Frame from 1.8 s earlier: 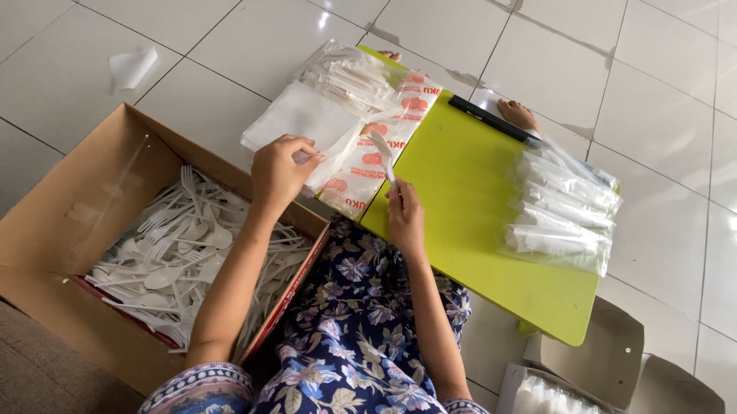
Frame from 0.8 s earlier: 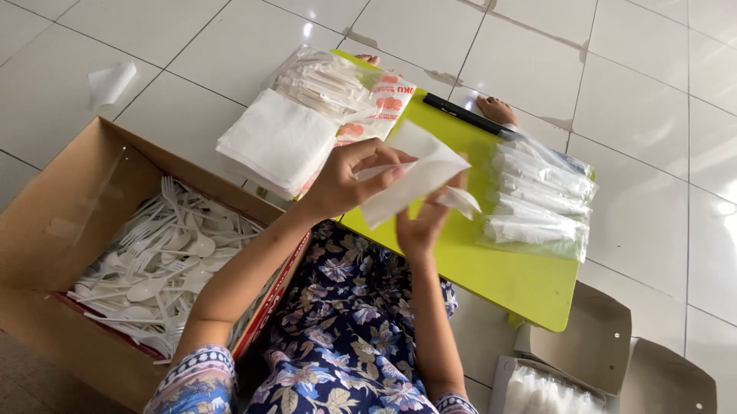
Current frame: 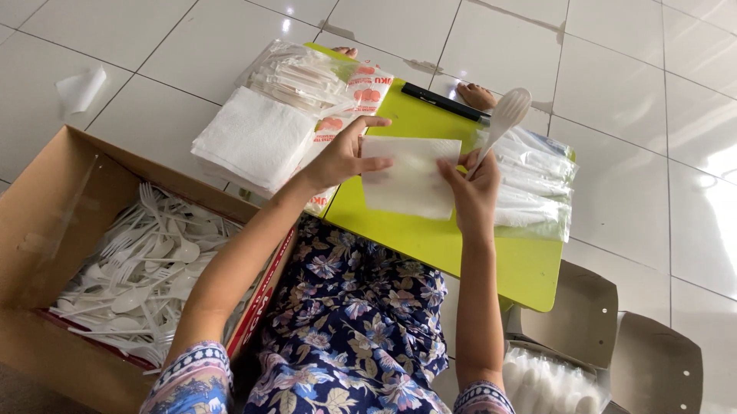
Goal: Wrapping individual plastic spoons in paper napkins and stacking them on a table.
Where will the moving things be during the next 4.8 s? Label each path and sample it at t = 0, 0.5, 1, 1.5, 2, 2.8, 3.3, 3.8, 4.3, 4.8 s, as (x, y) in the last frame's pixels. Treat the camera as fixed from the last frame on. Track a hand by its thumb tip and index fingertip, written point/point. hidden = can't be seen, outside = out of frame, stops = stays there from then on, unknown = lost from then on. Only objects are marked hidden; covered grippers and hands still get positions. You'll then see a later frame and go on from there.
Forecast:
white plastic spoon and fork pair: (493, 136) (480, 175) (490, 196) (490, 209) (448, 198) (418, 182) (409, 200) (402, 203) stops
white paper napkin: (409, 176) (406, 166) (417, 175) (411, 195) (402, 182) stops
left hand: (393, 168)/(388, 125) (415, 207)/(431, 179) (414, 198)/(417, 199) (413, 238)/(409, 223) (416, 231)/(421, 198) (424, 216)/(412, 181) (397, 199)/(403, 197) (388, 201)/(393, 200) (383, 202)/(390, 202) (385, 208)/(392, 202)
right hand: (446, 160)/(470, 164) (431, 185)/(448, 193) (431, 205)/(453, 213) (473, 229)/(482, 223) (447, 214)/(448, 205) (432, 214)/(430, 201) (422, 204)/(419, 194) (422, 204)/(420, 200) (440, 211)/(437, 206) (443, 217)/(434, 206)

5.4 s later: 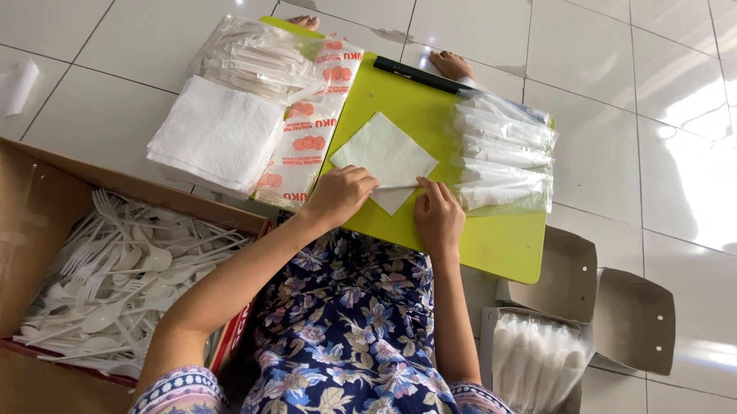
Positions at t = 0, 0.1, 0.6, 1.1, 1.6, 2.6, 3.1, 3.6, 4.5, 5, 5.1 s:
white plastic spoon and fork pair: (386, 187) (385, 187) (384, 185) (382, 184) (378, 176) (376, 177) (372, 171) (374, 161) (371, 162) (374, 160) (374, 157)
left hand: (368, 191)/(373, 186) (368, 191)/(373, 186) (369, 188)/(372, 186) (369, 187)/(372, 189) (362, 179)/(371, 175) (356, 184)/(373, 181) (353, 174)/(363, 166) (357, 168)/(360, 141) (337, 166)/(347, 148) (341, 152)/(337, 147) (334, 151)/(338, 141)
right hand: (427, 195)/(417, 181) (427, 195)/(417, 181) (415, 196)/(414, 186) (409, 198)/(400, 179) (395, 177)/(394, 175) (382, 187)/(385, 176) (400, 183)/(393, 173) (401, 178)/(396, 167) (413, 178)/(404, 173) (416, 177)/(411, 171) (418, 176)/(412, 168)

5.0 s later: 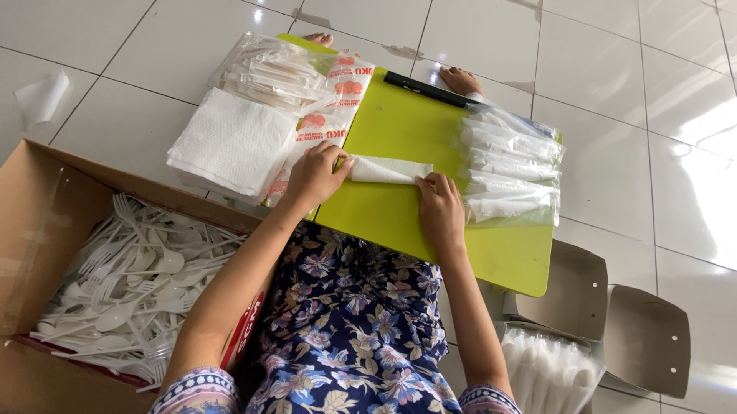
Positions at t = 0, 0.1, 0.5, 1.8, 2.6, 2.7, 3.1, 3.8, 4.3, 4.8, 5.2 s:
white plastic spoon and fork pair: (382, 171) (383, 169) (385, 167) (383, 166) (381, 165) (381, 165) (382, 162) (373, 173) (375, 177) (389, 176) (403, 152)
white paper napkin: (386, 170) (385, 168) (387, 167) (384, 166) (381, 165) (381, 165) (382, 162) (373, 173) (375, 177) (389, 176) (403, 152)
left hand: (350, 163)/(347, 159) (344, 162)/(348, 152) (342, 166)/(349, 157) (344, 159)/(352, 151) (345, 165)/(350, 154) (346, 162)/(350, 154) (347, 144)/(344, 139) (345, 151)/(347, 148) (352, 155)/(350, 157) (341, 163)/(340, 146) (289, 196)/(290, 190)
right hand: (424, 189)/(419, 183) (425, 188)/(419, 180) (425, 185)/(420, 181) (425, 186)/(423, 178) (419, 184)/(421, 174) (419, 185)/(418, 179) (421, 183)/(419, 174) (414, 188)/(415, 186) (410, 190)/(411, 187) (406, 193)/(410, 191) (381, 194)/(384, 194)

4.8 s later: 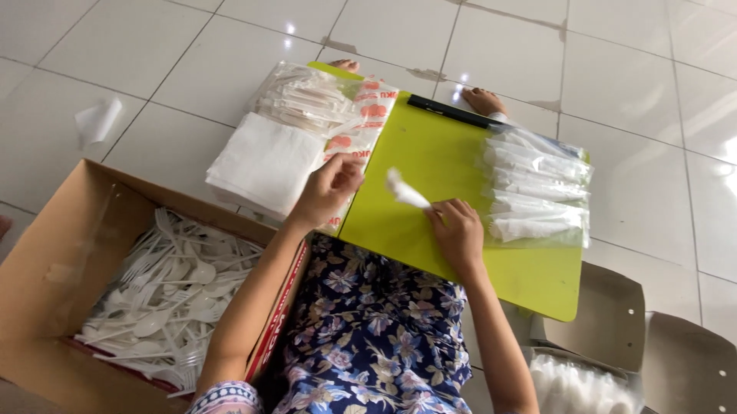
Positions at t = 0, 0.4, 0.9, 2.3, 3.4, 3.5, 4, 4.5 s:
white plastic spoon and fork pair: (410, 194) (424, 171) (400, 176) (398, 177) (489, 183) (503, 186) (472, 211) (471, 214)
white paper napkin: (410, 194) (424, 171) (400, 176) (398, 177) (489, 183) (503, 186) (472, 211) (471, 214)
left hand: (364, 182)/(364, 166) (313, 212)/(315, 207) (313, 219)/(312, 224) (308, 228)/(309, 229) (415, 218)/(420, 198) (416, 221)/(422, 205) (421, 218)/(411, 217) (420, 221)/(407, 210)
right hand: (428, 211)/(431, 210) (402, 212)/(405, 212) (389, 209)/(394, 209) (390, 209)/(394, 208) (441, 204)/(444, 204) (448, 202)/(451, 203) (422, 216)/(422, 216) (425, 219)/(423, 217)

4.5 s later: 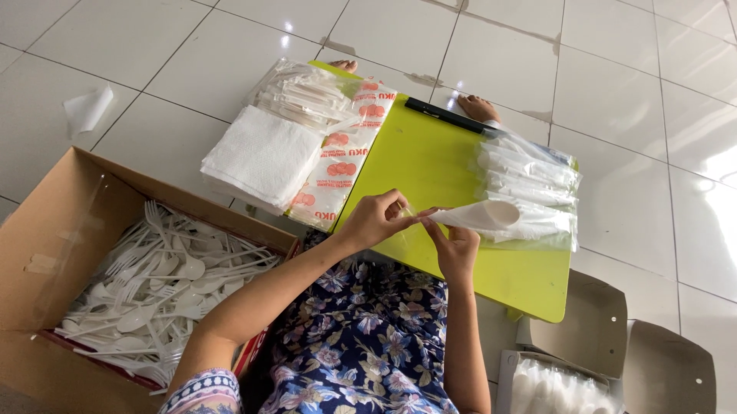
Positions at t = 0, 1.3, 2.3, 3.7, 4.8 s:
white plastic spoon and fork pair: (470, 216) (455, 188) (432, 204) (407, 226) (518, 236)
white paper napkin: (470, 216) (455, 188) (432, 204) (407, 226) (518, 236)
clear plastic sleeve: (411, 236) (401, 229) (402, 232) (413, 228) (517, 238)
left hand: (419, 221)/(406, 211) (415, 210)/(417, 207) (416, 227)/(417, 215) (401, 186)/(398, 185) (477, 217)/(478, 206)
right hand: (424, 219)/(422, 217) (421, 206)/(424, 197) (452, 200)/(466, 182) (432, 257)/(433, 252) (560, 213)/(589, 199)

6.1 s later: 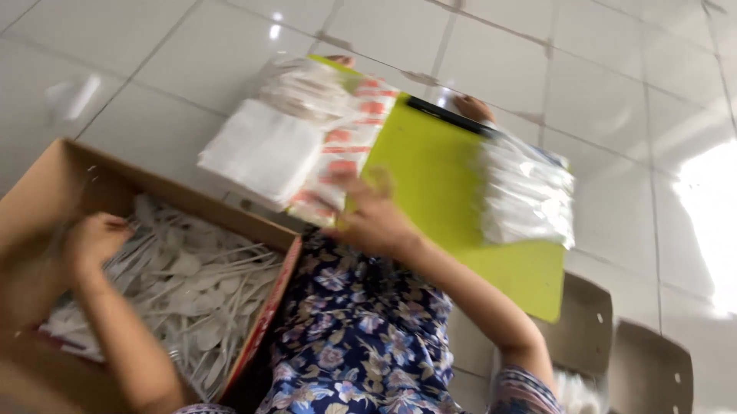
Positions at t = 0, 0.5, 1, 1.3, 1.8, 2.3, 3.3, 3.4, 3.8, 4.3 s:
white plastic fork: hidden hidden hidden (161, 214) (152, 217) (82, 197) (83, 194) (82, 191) (94, 207) (155, 216)
white plastic spoon: hidden hidden hidden hidden hidden (115, 222) (104, 222) (103, 220) (99, 222) (124, 233)
white plastic spoon: hidden hidden hidden hidden hidden (146, 215) (147, 196) (142, 197) (148, 195) (143, 189)
left hand: (133, 229)/(127, 224) (169, 254)/(150, 241) (174, 242)/(166, 229) (171, 239)/(170, 235) (161, 235)/(162, 232) (107, 212)/(108, 214) (89, 212)/(97, 218) (90, 211)/(98, 216) (92, 211)/(113, 228) (120, 222)/(131, 221)
right hand: (322, 234)/(312, 195) (196, 279)/(179, 238) (196, 263)/(188, 244) (211, 268)/(200, 236) (199, 245)/(197, 241) (146, 223)/(143, 206) (144, 204)/(143, 190) (141, 208)/(138, 191) (140, 201)/(150, 207) (137, 197)/(148, 216)

